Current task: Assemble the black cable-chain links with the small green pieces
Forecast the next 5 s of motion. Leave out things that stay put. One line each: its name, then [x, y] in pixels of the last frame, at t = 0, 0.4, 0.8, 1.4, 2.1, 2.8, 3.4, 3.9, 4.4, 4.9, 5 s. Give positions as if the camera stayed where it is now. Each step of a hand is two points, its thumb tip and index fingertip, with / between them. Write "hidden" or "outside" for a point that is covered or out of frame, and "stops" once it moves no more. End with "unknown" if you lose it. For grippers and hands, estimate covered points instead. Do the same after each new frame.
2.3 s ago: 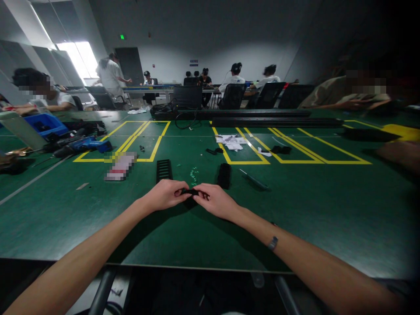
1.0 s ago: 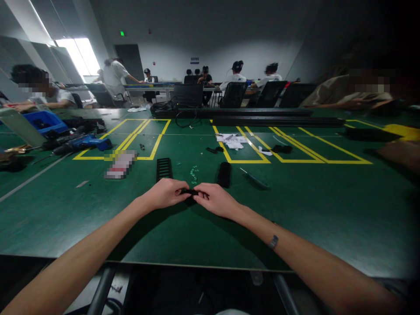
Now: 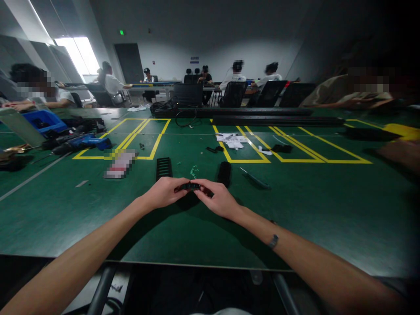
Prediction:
left hand: [187, 191]/[191, 187] [187, 191]/[192, 186] [186, 191]/[192, 184] [186, 191]/[194, 179] stops

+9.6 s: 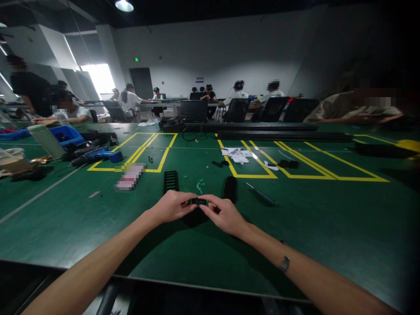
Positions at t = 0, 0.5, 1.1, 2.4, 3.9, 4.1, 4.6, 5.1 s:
left hand: [195, 206]/[199, 199] [195, 206]/[199, 199] [194, 207]/[199, 200] [195, 208]/[199, 201] [196, 208]/[197, 204] [196, 212]/[190, 212] [197, 213]/[197, 209] [196, 207]/[197, 208]
right hand: [203, 207]/[198, 199] [202, 208]/[198, 199] [202, 207]/[198, 200] [201, 208]/[199, 203] [201, 210]/[198, 203] [200, 212]/[198, 208] [202, 212]/[199, 208] [203, 213]/[203, 215]

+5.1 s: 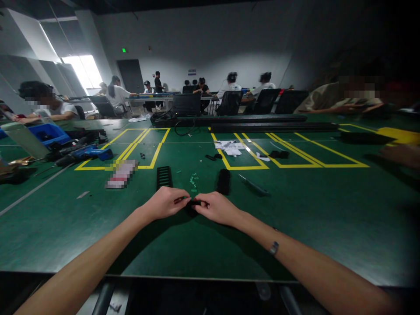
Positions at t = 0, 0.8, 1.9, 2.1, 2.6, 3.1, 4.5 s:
left hand: [189, 201]/[190, 202] [188, 202]/[191, 197] [188, 200]/[193, 187] [189, 201]/[193, 187] [190, 204]/[195, 188] stops
right hand: [197, 207]/[197, 208] [197, 203]/[192, 196] [197, 201]/[192, 192] [198, 201]/[191, 192] stops

